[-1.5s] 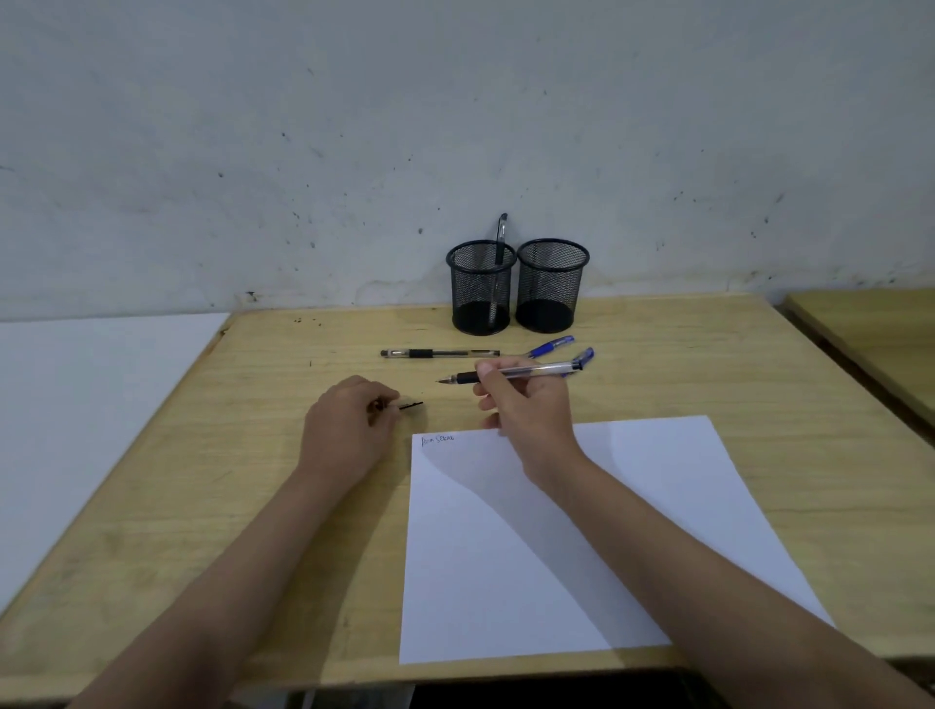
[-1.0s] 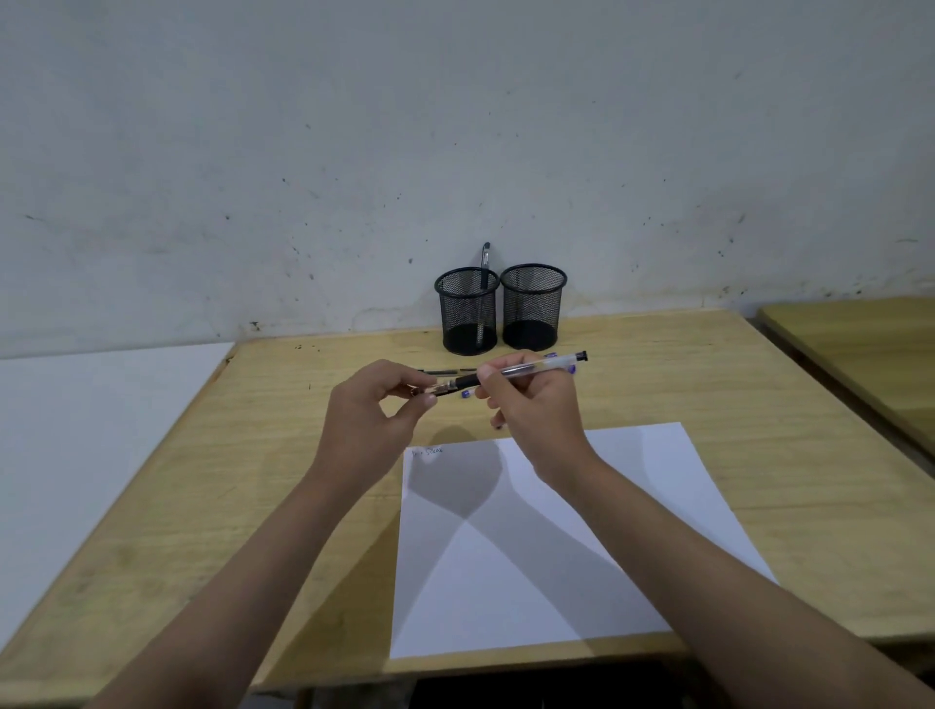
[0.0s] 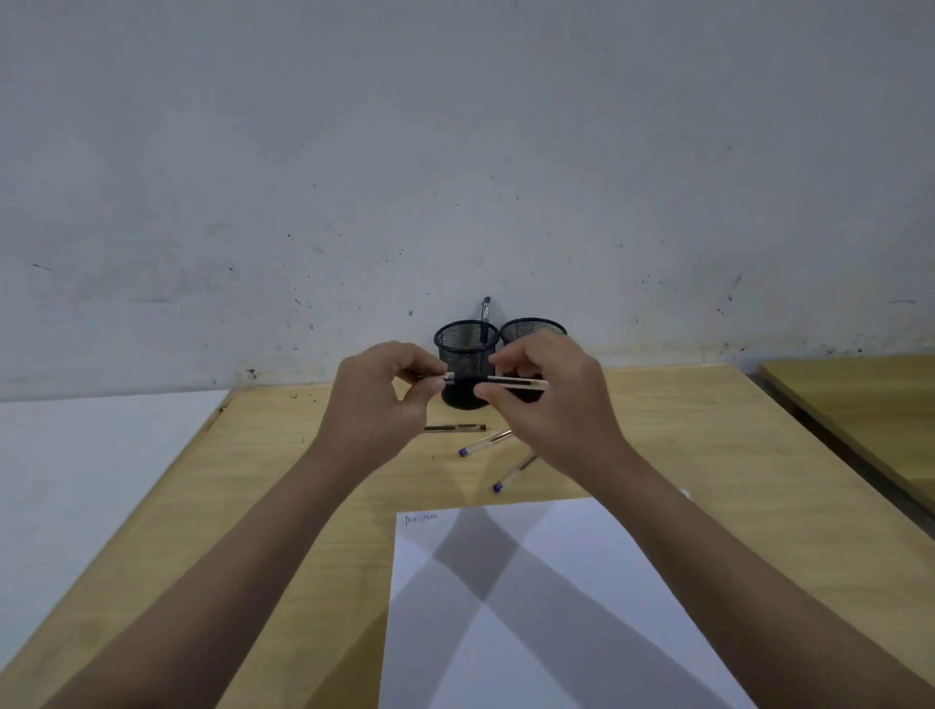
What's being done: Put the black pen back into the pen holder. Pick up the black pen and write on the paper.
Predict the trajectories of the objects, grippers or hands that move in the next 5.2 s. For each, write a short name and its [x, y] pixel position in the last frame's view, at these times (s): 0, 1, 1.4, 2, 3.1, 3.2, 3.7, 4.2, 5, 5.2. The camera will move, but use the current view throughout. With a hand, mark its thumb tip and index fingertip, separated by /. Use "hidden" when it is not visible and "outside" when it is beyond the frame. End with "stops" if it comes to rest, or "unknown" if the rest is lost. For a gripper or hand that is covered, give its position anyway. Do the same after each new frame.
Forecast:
black pen: [511, 382] [476, 346] [475, 354] stops
black pen cap: [435, 377] [491, 314] [500, 324] stops
black pen: [438, 428] [438, 428] [438, 428] [427, 427] [490, 380] [504, 386] [575, 402] [545, 446] [514, 467] [497, 456]
black pen cap: hidden hidden hidden [382, 427] [417, 428] [424, 431] [346, 413] [377, 481] [380, 491] [380, 491]
left hand: [438, 379]/[445, 369] [466, 339]/[437, 325] [443, 369]/[414, 345] [390, 480]/[380, 443] [421, 428]/[424, 416] [426, 433]/[429, 418] [340, 422]/[351, 414] [386, 487]/[381, 477] [414, 580]/[410, 505] [414, 580]/[412, 504]
right hand: [478, 382]/[494, 368] [492, 311]/[488, 287] [469, 370]/[463, 369] [421, 425]/[415, 414] [466, 409]/[483, 419] [457, 401]/[467, 411] [507, 385]/[501, 395] [494, 440]/[486, 457] [462, 483]/[473, 488] [447, 476]/[463, 480]

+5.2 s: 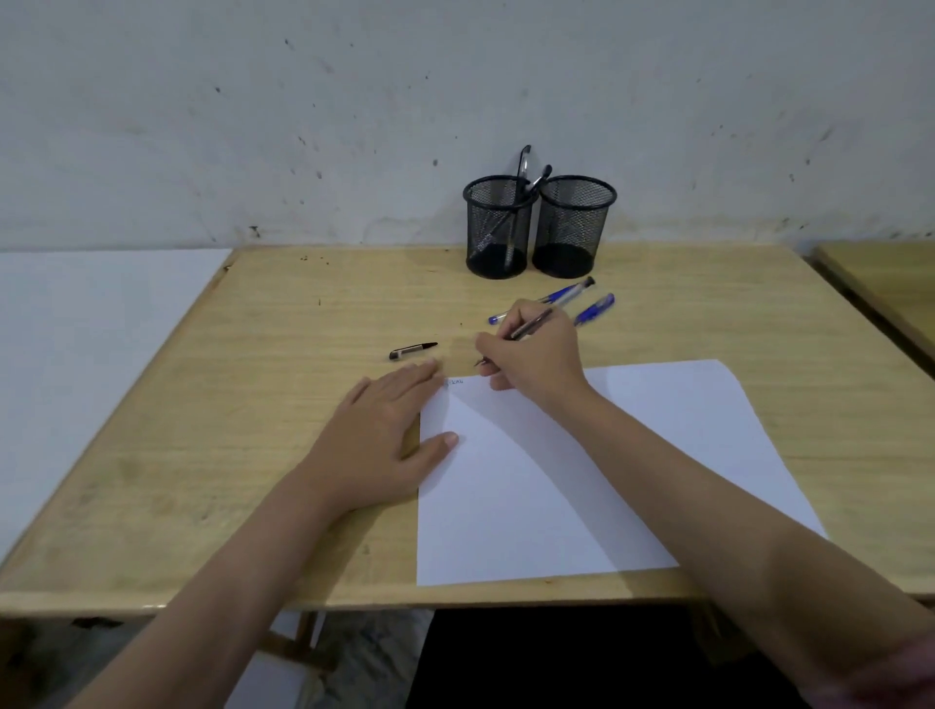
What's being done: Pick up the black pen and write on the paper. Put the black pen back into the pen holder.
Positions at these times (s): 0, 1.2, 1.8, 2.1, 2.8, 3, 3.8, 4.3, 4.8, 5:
black pen: [538, 320] [532, 331] [534, 332] [536, 329] [559, 324] [558, 324] [582, 283] [571, 265] [562, 252] [581, 176]
black pen cap: [412, 351] [412, 351] [412, 351] [412, 351] [412, 351] [416, 347] [482, 306] [496, 317] [495, 248] [538, 127]
left hand: [452, 433]/[444, 365] [451, 434]/[424, 370] [451, 434]/[424, 367] [451, 433]/[424, 367] [445, 423]/[424, 377] [419, 363]/[411, 333] [487, 318]/[492, 296] [508, 320]/[518, 302] [510, 252]/[515, 235] [510, 206]/[489, 166]
right hand: [481, 339]/[501, 342] [479, 352]/[500, 354] [484, 353]/[501, 355] [486, 355]/[503, 355] [497, 326]/[519, 335] [489, 310]/[511, 321] [534, 284]/[535, 290] [528, 279]/[525, 301] [533, 256]/[538, 237] [566, 169]/[553, 100]

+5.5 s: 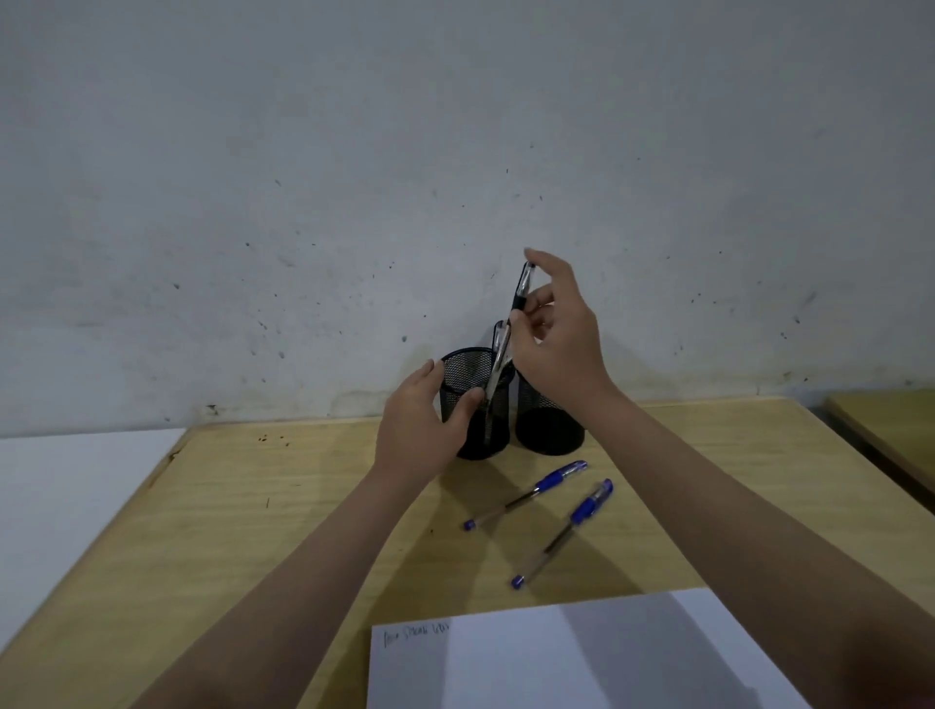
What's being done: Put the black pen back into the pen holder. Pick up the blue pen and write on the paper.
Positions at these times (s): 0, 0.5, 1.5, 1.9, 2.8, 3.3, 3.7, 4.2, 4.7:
black pen: [505, 345] [501, 352] [494, 392] stops
black pen cap: [526, 278] [523, 287] [512, 347] stops
blue pen: [562, 535] [562, 535] [563, 545] [554, 538] [596, 570] [699, 460] [610, 523] [544, 564] [534, 579]
blue pen cap: [599, 494] [599, 494] hidden hidden [484, 625] [394, 657] [338, 599] [337, 628] [337, 628]
left hand: [481, 388]/[441, 357] [480, 388]/[436, 354] [385, 688]/[358, 591] outside/[332, 614] [501, 654]/[490, 631] [370, 683]/[372, 683] [336, 600]/[340, 589] outside/[388, 642] outside/[387, 631]
right hand: [517, 309]/[528, 248] [512, 318]/[529, 270] [601, 512]/[553, 500] [563, 520]/[548, 513] [535, 553]/[522, 580] [640, 435]/[633, 452] [549, 524]/[547, 542] [475, 572]/[484, 579] [468, 577]/[491, 586]

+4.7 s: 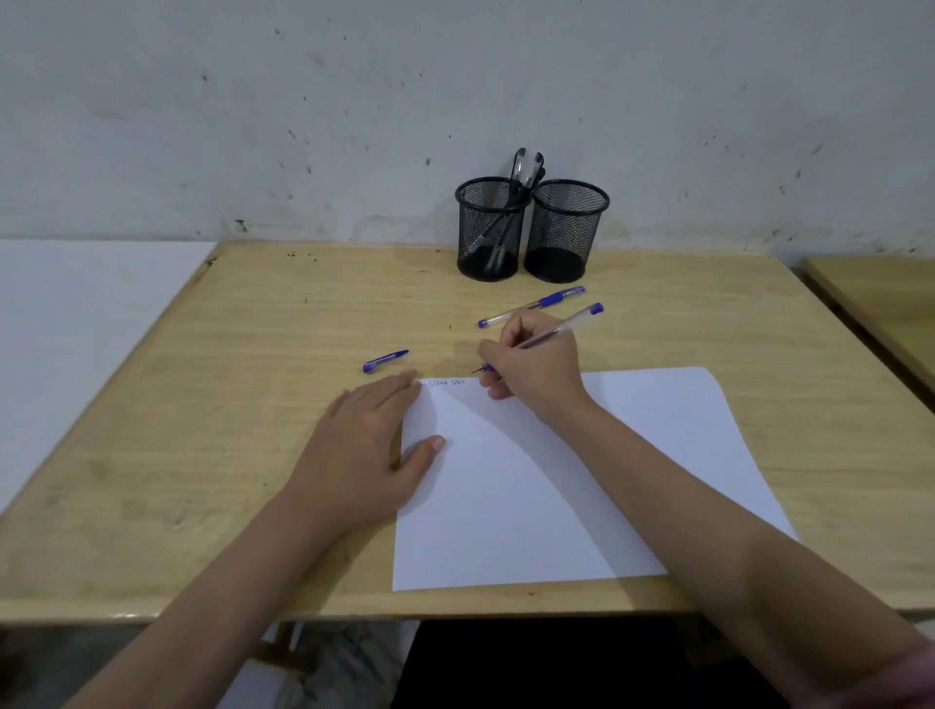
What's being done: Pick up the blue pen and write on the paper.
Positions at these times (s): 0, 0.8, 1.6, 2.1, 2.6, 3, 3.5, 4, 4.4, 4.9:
blue pen: [541, 338] [538, 344] [543, 342] [554, 342] [549, 342] [552, 340] [559, 337] [571, 334] [543, 297] [569, 285]
blue pen cap: [384, 361] [384, 361] [384, 361] [384, 361] [384, 361] [384, 361] [384, 361] [395, 354] [404, 333] [474, 314]
left hand: [439, 438]/[419, 381] [436, 439]/[415, 378] [434, 439]/[414, 378] [436, 438]/[415, 377] [435, 438]/[415, 379] [435, 438]/[415, 379] [436, 439]/[415, 379] [404, 389]/[392, 350] [407, 340]/[408, 332] [472, 319]/[485, 305]
right hand: [485, 347]/[504, 348] [489, 355]/[508, 356] [495, 354]/[518, 353] [502, 350]/[527, 354] [501, 351]/[526, 355] [506, 350]/[532, 354] [513, 350]/[537, 351] [495, 310]/[532, 337] [507, 290]/[509, 297] [519, 283]/[523, 296]

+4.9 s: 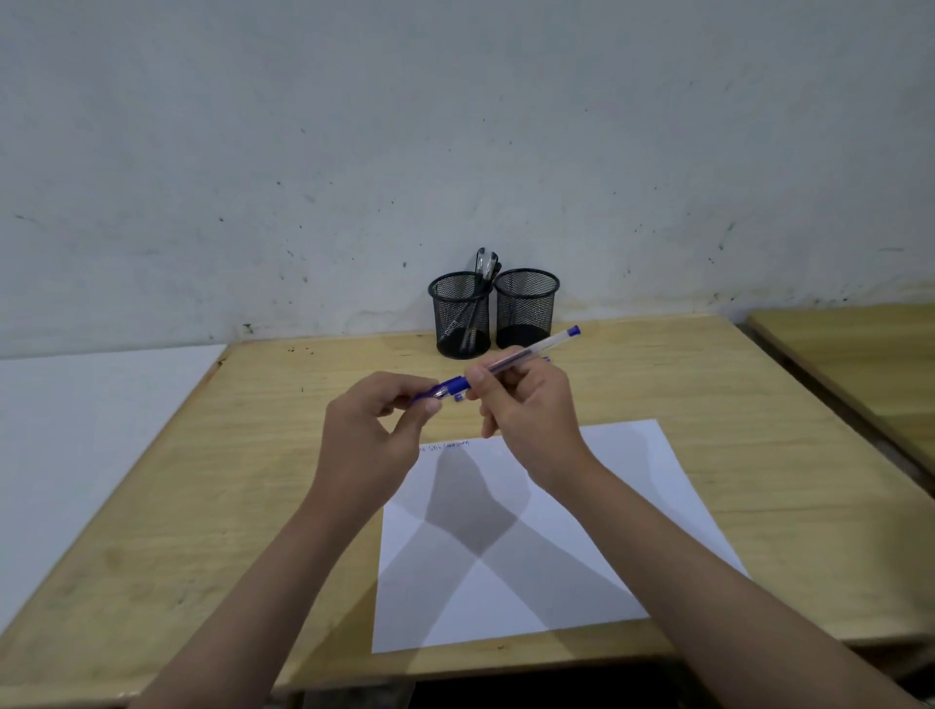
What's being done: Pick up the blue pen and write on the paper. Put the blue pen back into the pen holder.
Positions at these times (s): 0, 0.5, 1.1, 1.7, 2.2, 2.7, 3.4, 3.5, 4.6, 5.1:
blue pen: [508, 363] [504, 354] [576, 311] [545, 289] [529, 299] stops
blue pen cap: [430, 393] [431, 373] [579, 255] [560, 246] [541, 261] stops
blue pen: [503, 379] [503, 379] [503, 379] [503, 379] [503, 379] [495, 386] [506, 333] [511, 338] [583, 355] [540, 383]
blue pen cap: [538, 362] [538, 362] [538, 362] [538, 362] hidden hidden [457, 395] [461, 397] [375, 432] [384, 431]
left hand: [432, 397]/[441, 384] [438, 377]/[444, 363] [513, 319]/[503, 298] [515, 291]/[501, 288] [496, 322]/[479, 303] [396, 424]/[379, 409] [479, 392]/[472, 375] [482, 392]/[478, 378] [374, 423]/[377, 421] [401, 466]/[395, 429]
right hand: [467, 364]/[469, 375] [476, 356]/[487, 394] [582, 281]/[594, 216] [552, 259]/[556, 231] [531, 338]/[523, 334] [506, 374]/[493, 374] [489, 347]/[499, 346] [489, 360]/[490, 360] [554, 369]/[553, 377] [503, 391]/[506, 394]

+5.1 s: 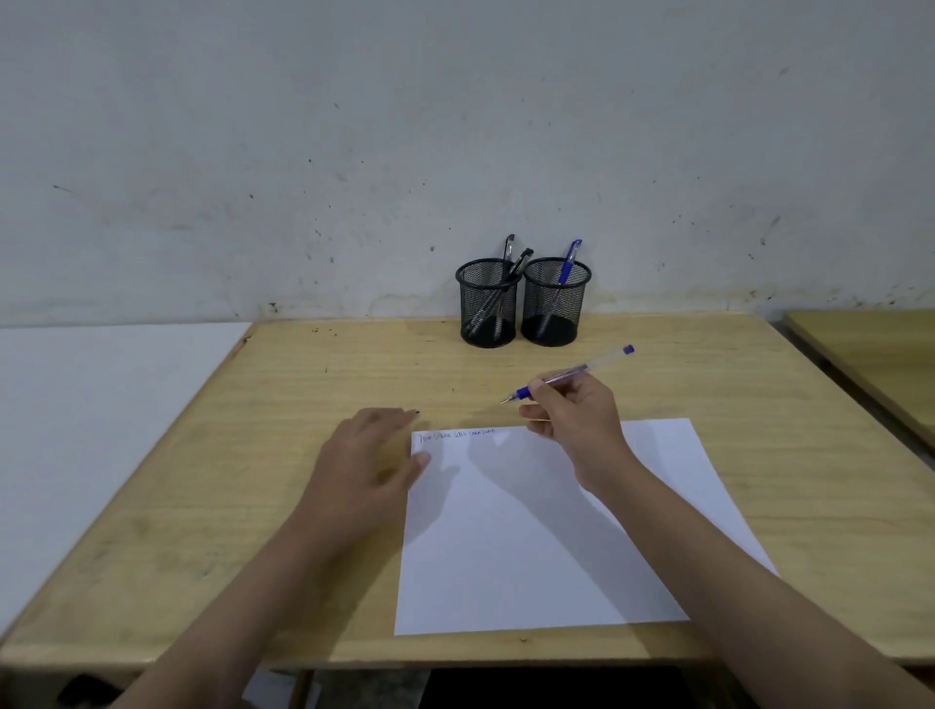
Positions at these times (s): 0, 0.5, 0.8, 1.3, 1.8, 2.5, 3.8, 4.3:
blue pen: [570, 374] [547, 392] [559, 395] [557, 395] [563, 395] [566, 395] [576, 386] [556, 356]
blue pen cap: [409, 415] [396, 415] [396, 415] [396, 415] [396, 415] [396, 415] [396, 415] [463, 386]
left hand: [426, 452]/[420, 414] [431, 497]/[427, 439] [432, 496]/[429, 441] [433, 497]/[430, 442] [434, 497]/[430, 443] [434, 497]/[430, 446] [388, 418]/[384, 400] [457, 396]/[456, 382]
right hand: [531, 381]/[535, 384] [501, 399]/[518, 405] [520, 403]/[538, 409] [517, 407]/[538, 410] [523, 407]/[543, 409] [529, 407]/[547, 409] [516, 371]/[545, 390] [525, 344]/[525, 357]

